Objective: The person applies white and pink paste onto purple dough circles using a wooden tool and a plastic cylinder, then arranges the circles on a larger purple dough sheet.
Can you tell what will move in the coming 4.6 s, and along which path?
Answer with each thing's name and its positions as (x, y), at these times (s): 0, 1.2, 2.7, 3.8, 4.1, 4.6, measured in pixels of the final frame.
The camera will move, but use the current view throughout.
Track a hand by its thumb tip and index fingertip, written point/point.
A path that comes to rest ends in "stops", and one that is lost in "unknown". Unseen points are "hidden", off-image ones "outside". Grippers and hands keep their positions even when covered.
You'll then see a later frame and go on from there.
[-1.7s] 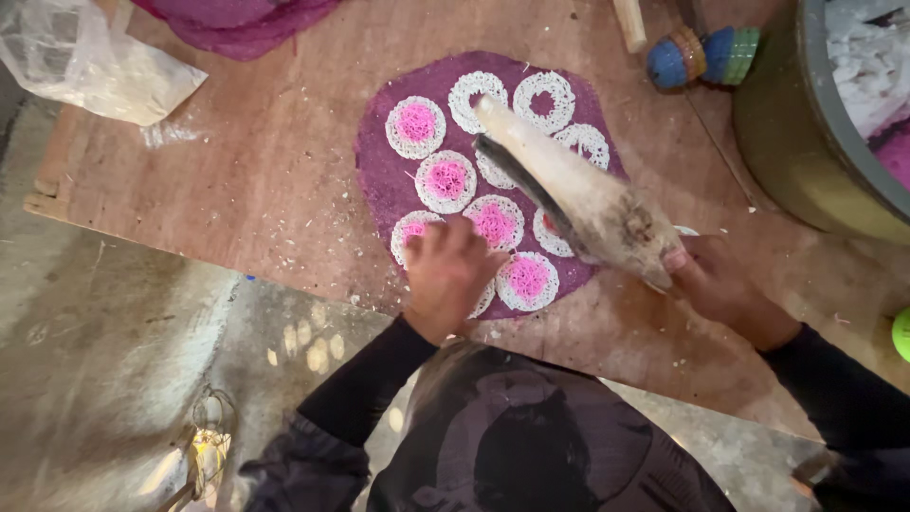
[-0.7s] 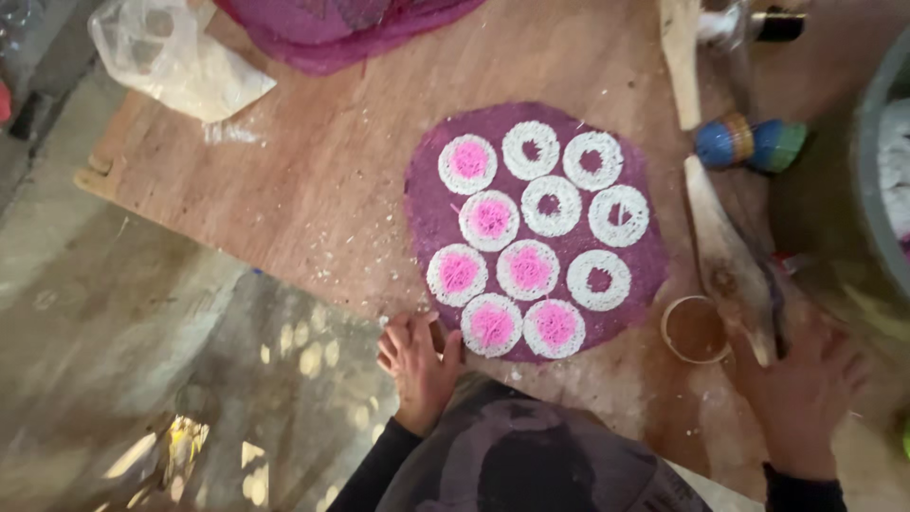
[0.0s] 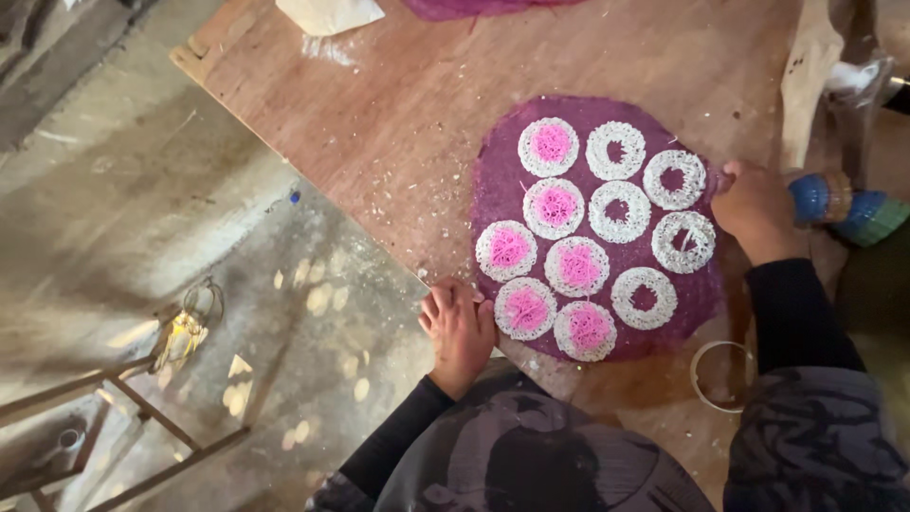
light wooden press handle with white plunger: hidden hidden hidden (690, 324) (669, 374) (885, 386)
dark wooden press handle with dough barrel: hidden hidden hidden hidden (626, 284) (666, 285)
left hand: (490, 305)/(472, 288) (487, 290)/(466, 252) (483, 176)/(473, 170) (733, 386)/(778, 310) (727, 390)/(763, 340) (668, 341)/(681, 315)
right hand: (724, 178)/(730, 167) (710, 173)/(715, 163) (733, 235)/(745, 229) (746, 463)/(777, 410) outside outside

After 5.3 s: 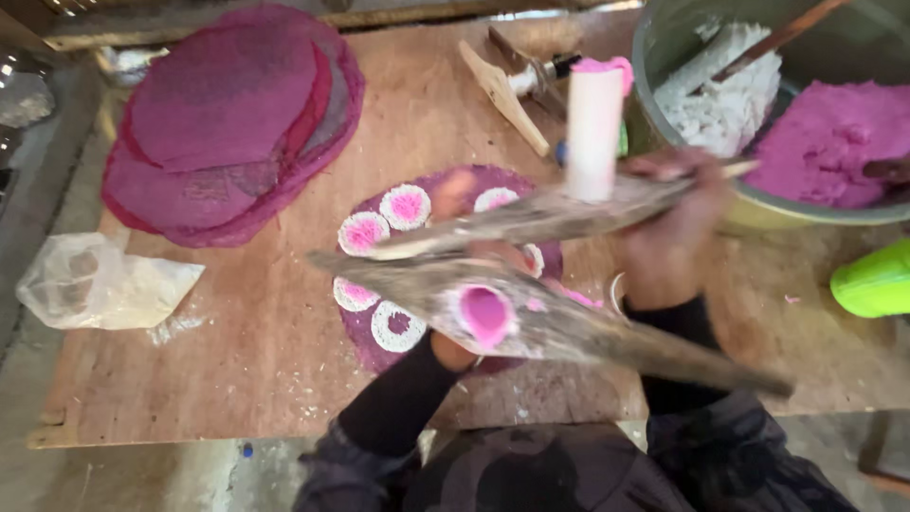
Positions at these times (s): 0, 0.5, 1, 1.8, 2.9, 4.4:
light wooden press handle with white plunger: (569, 213) (447, 229) (442, 220) (574, 163) (613, 146) (499, 107)
dark wooden press handle with dough barrel: (505, 313) (442, 345) (444, 329) (634, 247) (668, 216) (560, 149)
wooden spatula for pink dough: (889, 169) (889, 169) (889, 169) outside outside (698, 49)
left hand: (537, 296)/(523, 261) (500, 298)/(475, 258) (416, 264)/(404, 228) (592, 236)/(579, 198) (640, 186)/(608, 158) (625, 134)/(568, 101)
right hand: (707, 145)/(694, 166) (572, 298)/(574, 286) (801, 219)/(792, 197) outside (829, 179)/(818, 179) (645, 230)/(634, 180)

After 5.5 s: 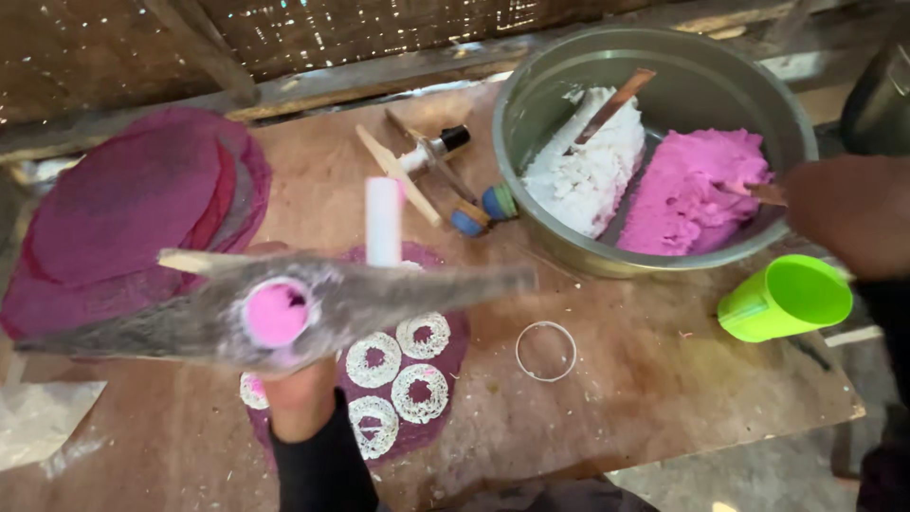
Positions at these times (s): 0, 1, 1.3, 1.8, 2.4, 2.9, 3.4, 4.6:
light wooden press handle with white plunger: (355, 270) (549, 269) (462, 312) (382, 320) (347, 373) (348, 381) (304, 377) (292, 355)
dark wooden press handle with dough barrel: (277, 310) (387, 369) (410, 389) (362, 374) (342, 415) (344, 417) (278, 424) (267, 396)
left hand: (306, 279)/(304, 250) (433, 378)/(399, 338) (447, 408)/(429, 378) (363, 433)/(338, 342) (182, 429)/(226, 425) (199, 432)/(234, 433) (47, 486)/(143, 445) (40, 452)/(126, 421)
right hand: (766, 197)/(754, 189) (549, 301)/(525, 276) (491, 388)/(475, 288) (458, 335)/(458, 357) (419, 348)/(429, 337) (411, 355)/(445, 346) (394, 341)/(402, 343) (379, 313)/(410, 319)

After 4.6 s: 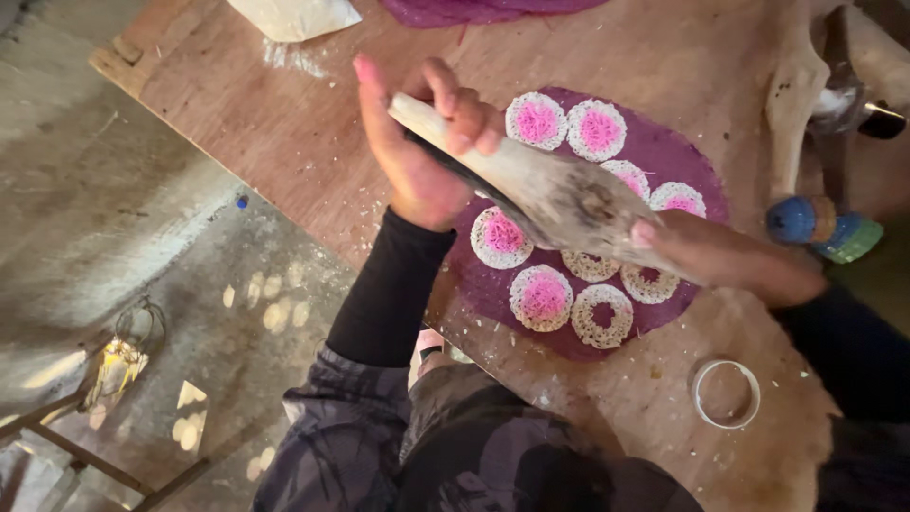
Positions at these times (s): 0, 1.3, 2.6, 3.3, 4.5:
light wooden press handle with white plunger: (562, 196) (658, 232) (647, 294) (657, 285) (826, 433)
dark wooden press handle with dough barrel: (505, 206) (597, 227) (598, 278) (609, 260) (632, 347)
left hand: (356, 75)/(433, 122) (531, 82)/(575, 143) (630, 285)/(634, 287) (598, 333)/(604, 284) (606, 385)/(597, 346)
right hand: (636, 228)/(631, 252) (723, 280)/(700, 293) (712, 355)/(702, 385) (707, 348)/(693, 362) (779, 416)/(828, 387)

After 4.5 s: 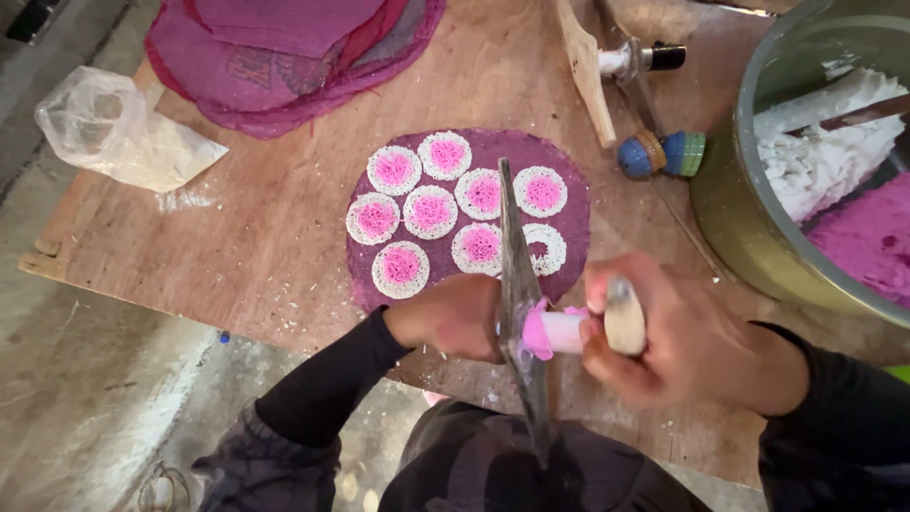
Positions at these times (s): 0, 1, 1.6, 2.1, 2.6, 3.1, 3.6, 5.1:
light wooden press handle with white plunger: (620, 320) (664, 264) (610, 323) (599, 310) (646, 244) (633, 248) (631, 254) (613, 113)
dark wooden press handle with dough barrel: (520, 320) (578, 351) (508, 261) (468, 281) (635, 356) (642, 367) (644, 365) (668, 176)
left hand: (507, 361)/(496, 332) (592, 405)/(598, 331) (554, 270)/(549, 252) (494, 280)/(506, 261) (661, 329)/(653, 279) (652, 328)/(637, 287) (660, 316)/(639, 272) (713, 167)/(678, 130)
right hand: (590, 322)/(602, 284) (823, 243)/(779, 246) (633, 326)/(587, 284) (852, 237)/(830, 228) outside (892, 219)/(904, 222) (872, 268)/(880, 273) outside

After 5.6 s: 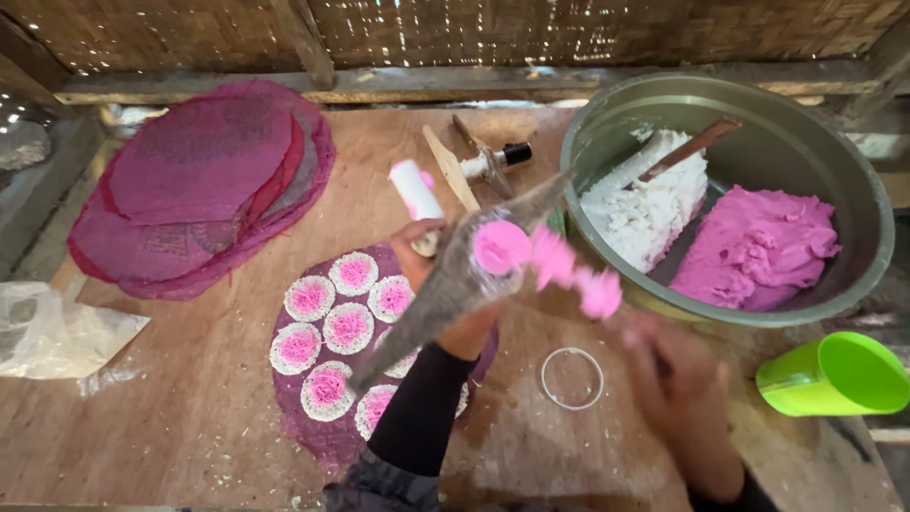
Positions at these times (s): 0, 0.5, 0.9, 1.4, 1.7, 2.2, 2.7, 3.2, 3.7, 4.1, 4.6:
light wooden press handle with white plunger: (424, 225) (428, 214) (505, 353) (540, 369) (627, 331) (538, 383) (512, 270) (470, 291) (444, 299) (439, 292) (539, 280)
dark wooden press handle with dough barrel: (476, 266) (438, 255) (389, 333) (384, 341) (449, 363) (510, 418) (477, 313) (449, 322) (422, 326) (411, 314) (480, 274)
wooden spatula for pink dough: (604, 296) (687, 310) (892, 269) (786, 263) (786, 263) (786, 263) hidden hidden hidden hidden hidden
left hand: (495, 237)/(454, 218) (470, 258)/(461, 227) (422, 313)/(433, 298) (415, 302)/(413, 272) (497, 387)/(481, 344) (539, 445)/(521, 412) (307, 286)/(352, 214) (312, 255)/(352, 258) (307, 258)/(335, 272) (310, 249)/(336, 254) (300, 261)/(300, 232)
right hand: (613, 335)/(609, 318) (722, 356)/(716, 339) (789, 246)/(798, 249) (638, 349)/(596, 342) (635, 340)/(588, 323) (544, 438)/(551, 346) (584, 311)/(569, 323) (555, 303)/(553, 332) (519, 313)/(536, 334) (513, 310)/(520, 312) (592, 344)/(574, 314)

